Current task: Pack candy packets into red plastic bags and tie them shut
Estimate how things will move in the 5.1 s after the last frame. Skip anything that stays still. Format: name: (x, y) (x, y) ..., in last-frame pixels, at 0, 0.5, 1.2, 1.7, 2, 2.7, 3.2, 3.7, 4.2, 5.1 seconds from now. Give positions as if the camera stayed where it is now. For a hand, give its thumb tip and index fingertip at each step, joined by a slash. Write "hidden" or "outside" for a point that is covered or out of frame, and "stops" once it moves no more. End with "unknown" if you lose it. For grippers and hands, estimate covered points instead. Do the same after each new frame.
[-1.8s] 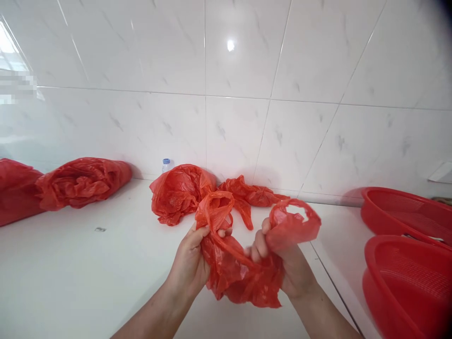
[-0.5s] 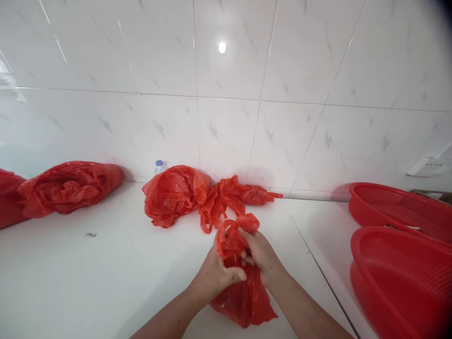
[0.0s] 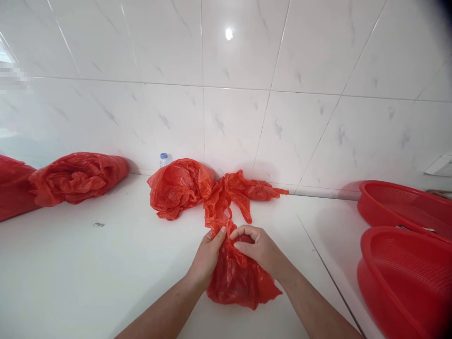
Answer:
red plastic bag: (239, 275) (238, 273) (242, 275) (255, 269) (255, 270) (250, 274) (254, 289) (139, 243) (66, 259) (100, 250)
left hand: (227, 228)/(232, 236) (236, 237)/(232, 255) (232, 244)/(239, 231) (247, 264)/(245, 242) (239, 259)/(247, 253) outside (235, 300)/(251, 275) (118, 259)/(120, 255) (130, 250)/(129, 230) (223, 225)/(220, 204)
right hand: (237, 242)/(232, 239) (241, 235)/(238, 239) (243, 239)/(236, 228) (259, 226)/(255, 220) (257, 226)/(253, 222) (254, 228)/(251, 220) (238, 251)/(238, 255) (239, 241)/(237, 243) (238, 240)/(235, 243) (243, 225)/(244, 225)

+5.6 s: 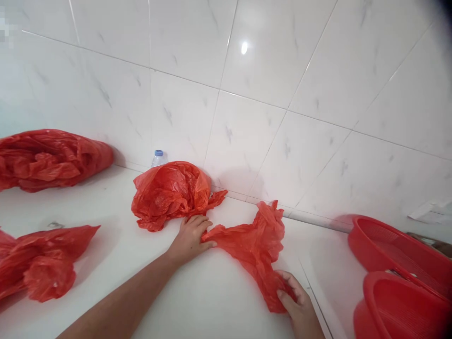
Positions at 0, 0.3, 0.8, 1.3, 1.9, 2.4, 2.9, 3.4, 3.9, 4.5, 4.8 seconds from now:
red plastic bag: (251, 247) (248, 249) (248, 248) (248, 247) (248, 247) (248, 248) (246, 241) (248, 273) (240, 284) (213, 275) (202, 275)
left hand: (214, 242)/(214, 226) (213, 244)/(215, 240) stops
right hand: (277, 287)/(272, 272) (270, 290)/(269, 292) (270, 288)/(267, 291) (270, 292)/(272, 296) (270, 291)/(271, 294) (270, 291)/(271, 295) (289, 270)/(287, 271) (305, 278)/(303, 278) (333, 285)/(337, 265) (255, 307)/(243, 267) (249, 310)/(236, 271)

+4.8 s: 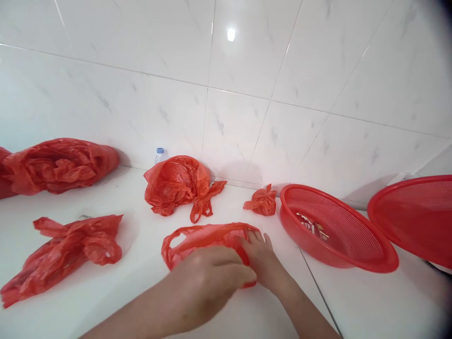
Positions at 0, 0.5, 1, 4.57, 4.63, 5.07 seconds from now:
red plastic bag: (208, 240) (231, 250) (216, 251) (225, 256) (224, 256) (221, 255)
left hand: (234, 279)/(259, 288) (203, 259)/(213, 249) (210, 270)/(219, 244) (229, 306)/(235, 287) (229, 306)/(236, 288) (229, 292)/(237, 293)
right hand: (248, 264)/(235, 239) (254, 248)/(245, 240) (259, 244)/(252, 238) unknown

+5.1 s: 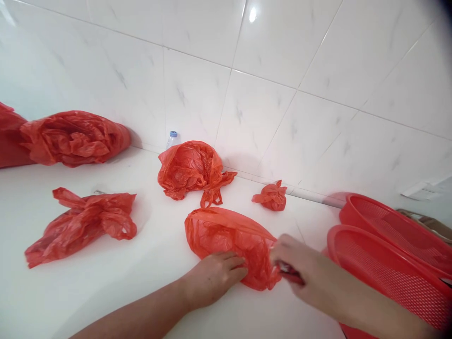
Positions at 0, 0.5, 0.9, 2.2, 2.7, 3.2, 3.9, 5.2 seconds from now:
red plastic bag: (233, 242) (232, 246) (234, 250) (221, 234) (224, 237) (222, 242) (232, 243) (232, 219)
handful of candy packets: (288, 272) (231, 230) (236, 235) (236, 235) (236, 235) (236, 235) (236, 235) hidden
handful of candy packets: hidden hidden hidden (383, 322) (391, 278) (241, 252) (218, 237) hidden
left hand: (241, 277)/(248, 279) (234, 277)/(235, 282) (237, 276)/(240, 281) (234, 259)/(229, 259) (236, 264)/(230, 266) (242, 287)/(237, 291) (202, 226)/(190, 202) (183, 232)/(184, 200)
right hand: (297, 278)/(284, 275) (235, 244)/(223, 226) (281, 235)/(268, 224) (389, 332)/outside (395, 287)/(396, 288) (251, 255)/(246, 249) (279, 263)/(285, 249) (274, 233)/(279, 206)

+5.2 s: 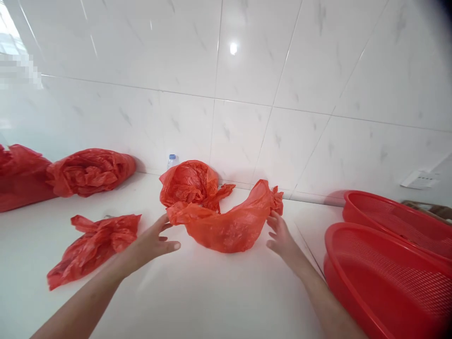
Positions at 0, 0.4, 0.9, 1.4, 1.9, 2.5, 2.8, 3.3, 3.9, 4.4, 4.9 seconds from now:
red plastic bag: (226, 226) (235, 225) (239, 227) (236, 238) (236, 240) (234, 250) (236, 251) (235, 252) (234, 253) (236, 256) (242, 251)
left hand: (181, 242)/(182, 214) (218, 220)/(217, 215) (221, 210)/(223, 208) (220, 213)/(224, 216) (222, 218)/(227, 218) (227, 219)/(224, 225) (239, 228)/(235, 226) (235, 220)/(240, 219) (229, 218)/(232, 219) (236, 225)/(230, 226) (237, 234)/(236, 239)
right hand: (266, 235)/(271, 210) (254, 216)/(250, 209) (261, 211)/(253, 213) (256, 218)/(249, 220) (261, 214)/(260, 227) (240, 225)/(231, 215) (238, 225)/(235, 227) (236, 221)/(234, 226) (235, 232)/(234, 222) (241, 230)/(235, 223) (248, 220)/(243, 218)

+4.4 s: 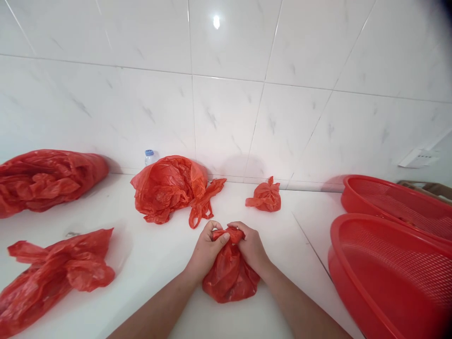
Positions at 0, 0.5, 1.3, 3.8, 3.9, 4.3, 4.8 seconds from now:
red plastic bag: (230, 270) (238, 264) (246, 273) hidden outside (24, 279) (2, 274)
left hand: (228, 233)/(222, 233) (230, 245)/(229, 252) outside unknown
right hand: (235, 236)/(228, 227) (242, 223)/(237, 221) (247, 225)/(241, 222) (256, 201)/(254, 196) (254, 201)/(253, 197) (253, 204)/(251, 199) (221, 216)/(220, 204)

